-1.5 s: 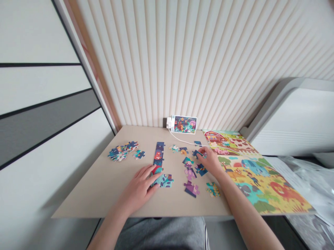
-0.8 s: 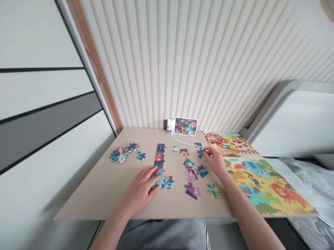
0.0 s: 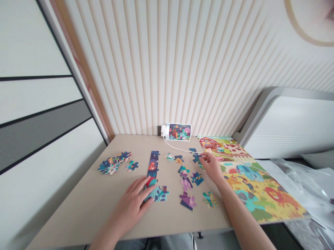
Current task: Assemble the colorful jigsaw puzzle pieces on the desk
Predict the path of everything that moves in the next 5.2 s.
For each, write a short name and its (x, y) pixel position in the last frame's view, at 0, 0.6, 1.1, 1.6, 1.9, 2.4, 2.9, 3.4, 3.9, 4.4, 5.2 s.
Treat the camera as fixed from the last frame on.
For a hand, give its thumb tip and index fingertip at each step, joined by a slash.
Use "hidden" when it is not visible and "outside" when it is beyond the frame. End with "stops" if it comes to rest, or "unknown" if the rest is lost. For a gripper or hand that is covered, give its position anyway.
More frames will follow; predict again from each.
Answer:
blue and teal puzzle piece: (196, 157) (202, 153) (202, 154) (202, 154) (206, 155) (201, 160) (193, 161) stops
left hand: (150, 198)/(157, 185) (150, 198)/(157, 185) (150, 198)/(156, 185) (150, 199)/(156, 185) (150, 198)/(156, 185) (149, 182)/(153, 174) (155, 165)/(156, 157) (152, 166)/(154, 157) (151, 167)/(155, 159) (155, 171)/(157, 160) (155, 171)/(157, 161)
right hand: (200, 157)/(201, 156) (206, 153)/(207, 152) (206, 153)/(207, 153) (206, 154)/(206, 153) (209, 154)/(210, 153) (204, 158)/(204, 156) (197, 160)/(197, 157) (211, 158)/(210, 159) (210, 159)/(209, 159) (207, 160)/(205, 159) (212, 205)/(207, 196)

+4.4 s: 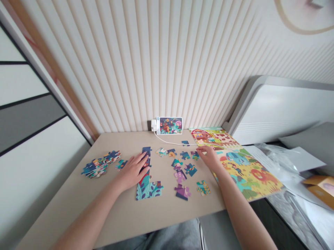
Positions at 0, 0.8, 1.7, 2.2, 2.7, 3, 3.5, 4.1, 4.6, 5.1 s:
purple puzzle piece with navy edge: (183, 192) (183, 192) (182, 189) (180, 176) stops
stack of colorful puzzle pieces: (94, 168) (94, 168) (94, 168) (95, 168) (96, 170) (96, 173) (94, 173) (98, 170) (97, 172) (89, 179)
left hand: (148, 168)/(150, 157) (149, 168)/(150, 157) (139, 196)/(144, 178) (89, 170)/(87, 159) (101, 173)/(98, 166) (98, 179)/(98, 167) (98, 177)/(96, 166) (102, 173)/(101, 161) (102, 175)/(104, 165) (98, 181)/(98, 170)
right hand: (199, 151)/(197, 150) (206, 193)/(201, 185) (185, 196)/(182, 185) (182, 181)/(182, 174) (183, 183)/(182, 177) stops

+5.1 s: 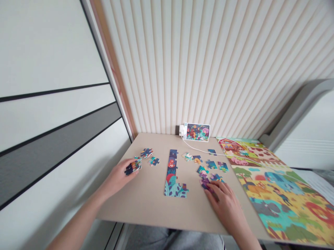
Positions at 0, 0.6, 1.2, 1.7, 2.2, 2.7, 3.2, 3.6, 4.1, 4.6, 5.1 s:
stack of colorful puzzle pieces: (133, 167) (138, 176) (140, 172) stops
left hand: (137, 169)/(137, 161) (141, 179)/(141, 167) (146, 178)/(146, 166) (182, 169)/(184, 166) (183, 163)/(184, 162) (171, 152)/(172, 153) (182, 162)/(184, 164) (185, 162)/(186, 156) (187, 159)/(187, 154) (186, 158)/(190, 151) (187, 160)/(191, 153)
right hand: (208, 192)/(207, 186) (208, 191)/(207, 186) (208, 192)/(206, 186) (211, 188)/(207, 178) (223, 162)/(220, 165) (224, 163)/(221, 165) (226, 163)/(223, 165) (222, 164)/(220, 166) (202, 163)/(198, 157) (200, 163)/(198, 153) (201, 163)/(199, 152)

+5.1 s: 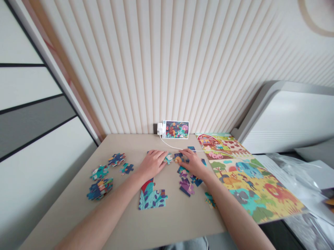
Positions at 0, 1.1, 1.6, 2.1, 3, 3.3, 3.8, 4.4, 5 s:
white and teal puzzle piece: (169, 158) (168, 157) (157, 160) (153, 157) (157, 162) (158, 162) (156, 161) (120, 196) (122, 196)
left hand: (166, 162)/(170, 153) (165, 161)/(169, 152) (154, 165)/(157, 155) (149, 162)/(152, 152) (153, 166)/(158, 157) (153, 166)/(158, 157) (152, 164)/(155, 154) (116, 206)/(117, 189) (118, 208)/(118, 192)
right hand: (181, 163)/(178, 151) (199, 151)/(196, 149) (197, 152)/(193, 152) (194, 154)/(191, 153) (194, 155)/(191, 154) (194, 156)/(191, 155) (193, 156)/(190, 156) (194, 157)/(191, 155) (188, 195)/(187, 185)

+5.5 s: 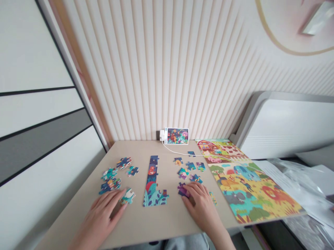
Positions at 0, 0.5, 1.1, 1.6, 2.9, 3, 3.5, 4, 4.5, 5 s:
purple puzzle piece with navy edge: (184, 191) (182, 193) (178, 193) (177, 193) (185, 198) (185, 199) (184, 205) (172, 204) (168, 210) (167, 202)
left hand: (125, 207)/(126, 191) (125, 207)/(125, 191) (123, 205)/(131, 193) (129, 214)/(142, 203) (131, 214)/(141, 205) (131, 214)/(140, 205) (140, 212)/(148, 198) (165, 213)/(170, 195) (164, 216)/(170, 197) (164, 205)/(169, 191)
right hand: (187, 197)/(183, 187) (181, 200)/(180, 187) (183, 200)/(179, 186) (178, 197)/(176, 185) (188, 205)/(185, 191) (188, 205)/(185, 192) (187, 212)/(184, 194) (178, 216)/(173, 196) (174, 220)/(167, 201) (175, 210)/(169, 195)

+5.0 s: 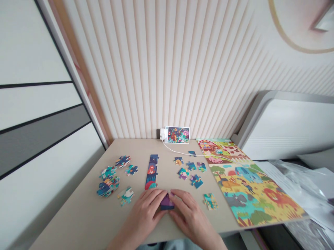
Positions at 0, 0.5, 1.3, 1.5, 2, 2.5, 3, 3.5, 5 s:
purple puzzle piece with navy edge: (167, 203) (166, 208) (128, 185) (124, 181) (127, 181) (129, 186) (129, 181) stops
dark blue puzzle piece with yellow detail: (196, 181) (196, 181) (196, 181) (196, 181) (196, 181) (196, 181) (196, 181) (196, 181) (188, 154)
left hand: (164, 206)/(168, 192) (163, 213)/(168, 197) (128, 193)/(128, 178) (126, 186)/(125, 174) (127, 189)/(127, 178) (129, 192)/(129, 178) (129, 187)/(129, 175) (129, 186)/(129, 174) (188, 167)/(188, 160)
right hand: (175, 212)/(169, 196) (174, 216)/(167, 201) (175, 211)/(169, 197) (175, 210)/(170, 198) (193, 207)/(187, 199) (218, 193)/(214, 187) (207, 187)/(204, 181) (199, 188)/(197, 175) (192, 158)/(190, 151)

